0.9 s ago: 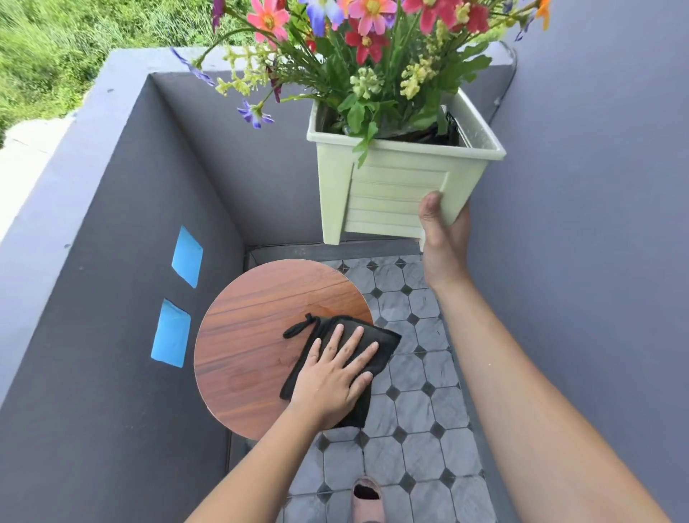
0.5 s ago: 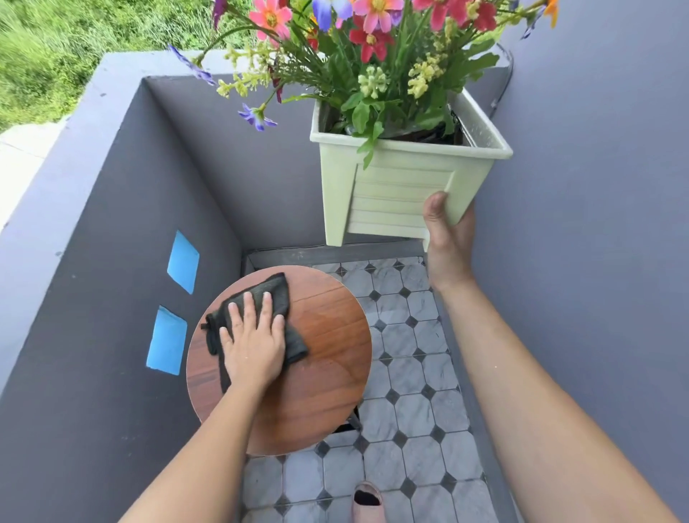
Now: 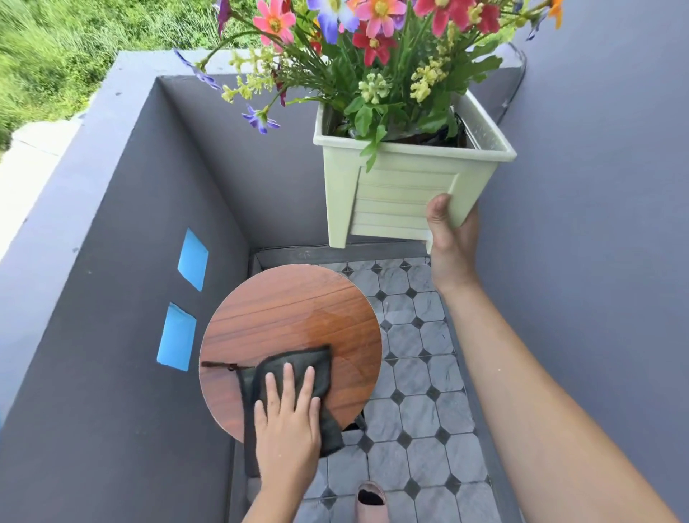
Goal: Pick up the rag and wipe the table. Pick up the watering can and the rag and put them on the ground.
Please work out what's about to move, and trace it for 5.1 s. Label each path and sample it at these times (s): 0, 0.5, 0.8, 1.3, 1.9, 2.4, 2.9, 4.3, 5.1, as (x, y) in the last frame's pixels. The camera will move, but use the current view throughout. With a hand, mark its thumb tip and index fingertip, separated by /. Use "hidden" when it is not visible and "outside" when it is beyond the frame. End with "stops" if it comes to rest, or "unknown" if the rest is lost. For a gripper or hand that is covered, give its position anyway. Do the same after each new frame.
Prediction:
dark grey rag: (287, 401) (357, 350) (347, 307) (260, 298) (174, 354) (204, 376) (220, 394) outside hidden
pale planter with colorful flowers: (404, 138) (418, 135) (422, 138) (390, 147) (251, 244) (240, 330) (277, 361) (222, 364) (222, 364)
left hand: (319, 395)/(316, 374) (377, 338)/(377, 344) (364, 294)/(347, 270) (277, 275)/(255, 262) (159, 326)/(150, 352) (226, 349)/(225, 329) (250, 355)/(242, 367) unknown
right hand: (436, 189)/(432, 196) (449, 188)/(442, 198) (451, 188)/(445, 202) (426, 194)/(422, 201) (315, 279)/(324, 262) (309, 341)/(314, 312) (328, 345)/(346, 327) outside unknown

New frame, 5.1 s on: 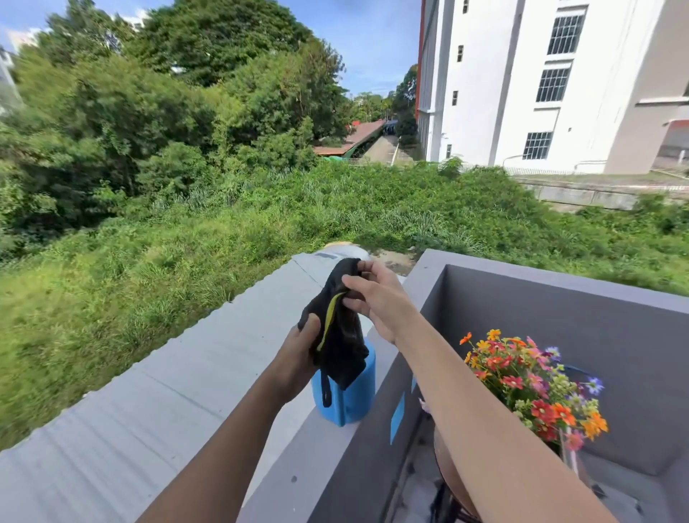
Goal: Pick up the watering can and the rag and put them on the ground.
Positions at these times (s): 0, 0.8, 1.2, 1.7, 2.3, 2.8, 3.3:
dark grey rag: (338, 324) (352, 350) (356, 356) (413, 285) outside outside outside
blue watering can: (347, 390) (347, 390) (348, 399) (394, 325) outside outside outside
left hand: (333, 310)/(350, 305) (332, 329)/(316, 320) (357, 333)/(341, 340) (422, 256)/(406, 269) outside outside outside
right hand: (344, 277)/(349, 269) (376, 342)/(381, 334) (374, 348)/(379, 328) (440, 282)/(454, 260) outside outside outside

